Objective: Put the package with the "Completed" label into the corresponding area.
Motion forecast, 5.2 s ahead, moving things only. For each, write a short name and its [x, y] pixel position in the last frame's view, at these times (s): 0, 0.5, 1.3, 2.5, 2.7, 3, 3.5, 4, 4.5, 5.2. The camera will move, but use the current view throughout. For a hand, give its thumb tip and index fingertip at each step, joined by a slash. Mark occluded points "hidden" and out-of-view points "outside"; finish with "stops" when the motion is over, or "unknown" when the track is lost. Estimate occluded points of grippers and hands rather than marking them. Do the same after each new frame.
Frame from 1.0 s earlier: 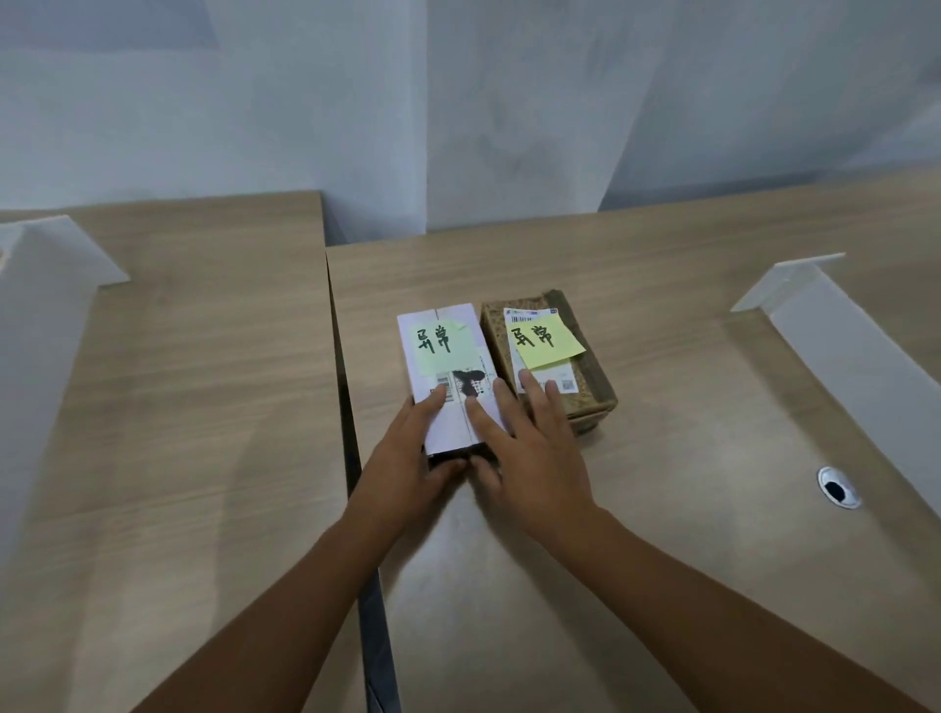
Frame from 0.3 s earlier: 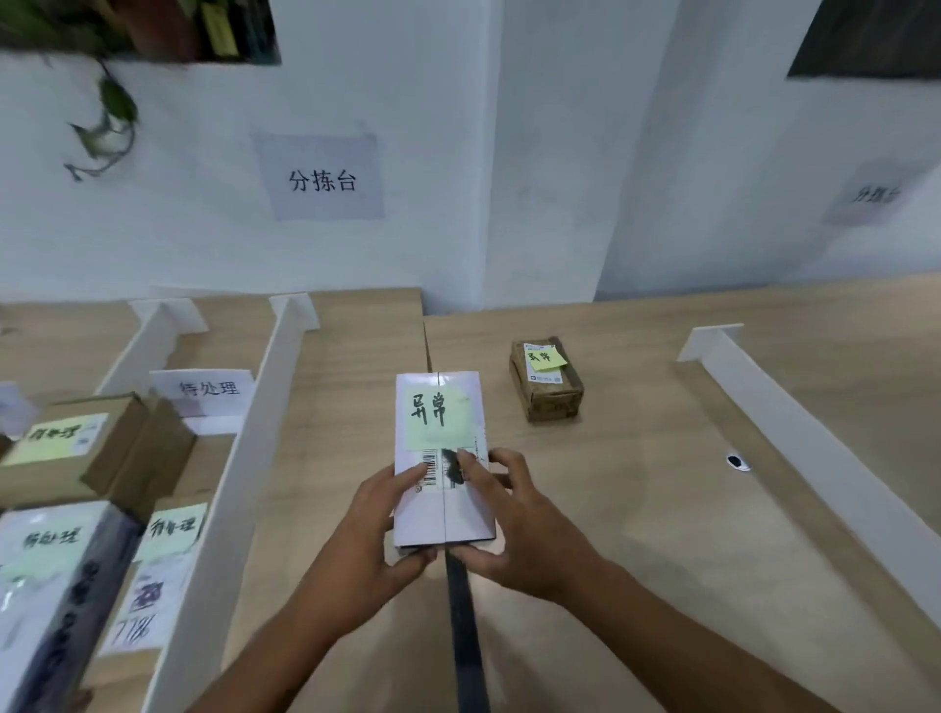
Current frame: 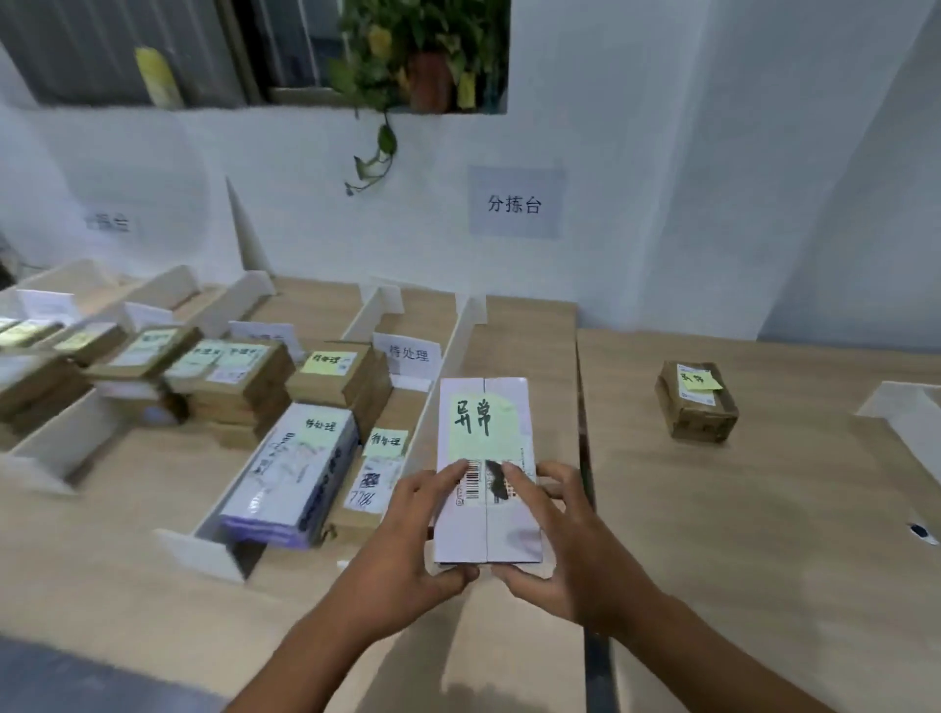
small white box with green sticky note: [487, 469] [182, 503] outside [118, 354] [125, 353] [123, 348] [66, 322] hidden hidden hidden
left hand: [476, 569]/[463, 461] [11, 667]/outside outside [11, 349]/[33, 319] [18, 351]/[39, 320] [19, 345]/[42, 315] outside [85, 464]/[149, 402] [432, 485]/[478, 430] [670, 422]/[655, 376]
right hand: [492, 576]/[506, 465] [31, 666]/[42, 519] outside [12, 347]/[44, 317] [21, 350]/[50, 319] [19, 344]/[54, 313] [29, 349]/[66, 315] [90, 596]/[172, 546] [492, 608]/[565, 566] [717, 442]/[744, 406]

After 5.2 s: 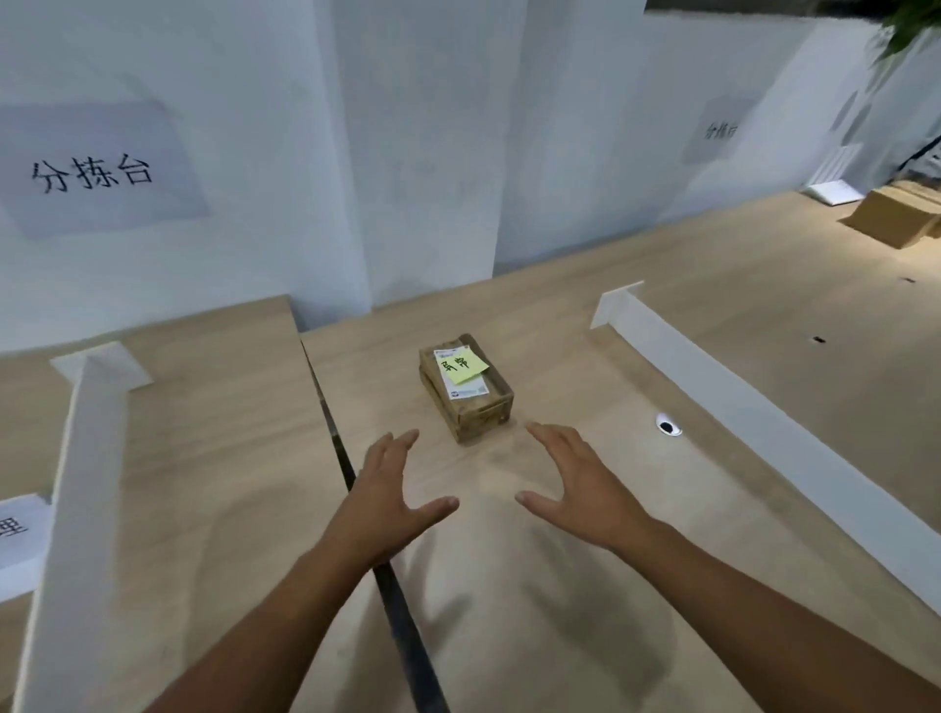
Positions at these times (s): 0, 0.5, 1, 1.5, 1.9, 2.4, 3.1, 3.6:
small brown box with yellow sticky note: [465, 384] [464, 378] [408, 360] outside hidden hidden hidden hidden
left hand: [458, 500]/[414, 424] [481, 428]/[445, 367] [417, 420]/[387, 351] outside unknown
right hand: [519, 493]/[528, 423] [487, 419]/[482, 360] [427, 417]/[422, 349] outside unknown

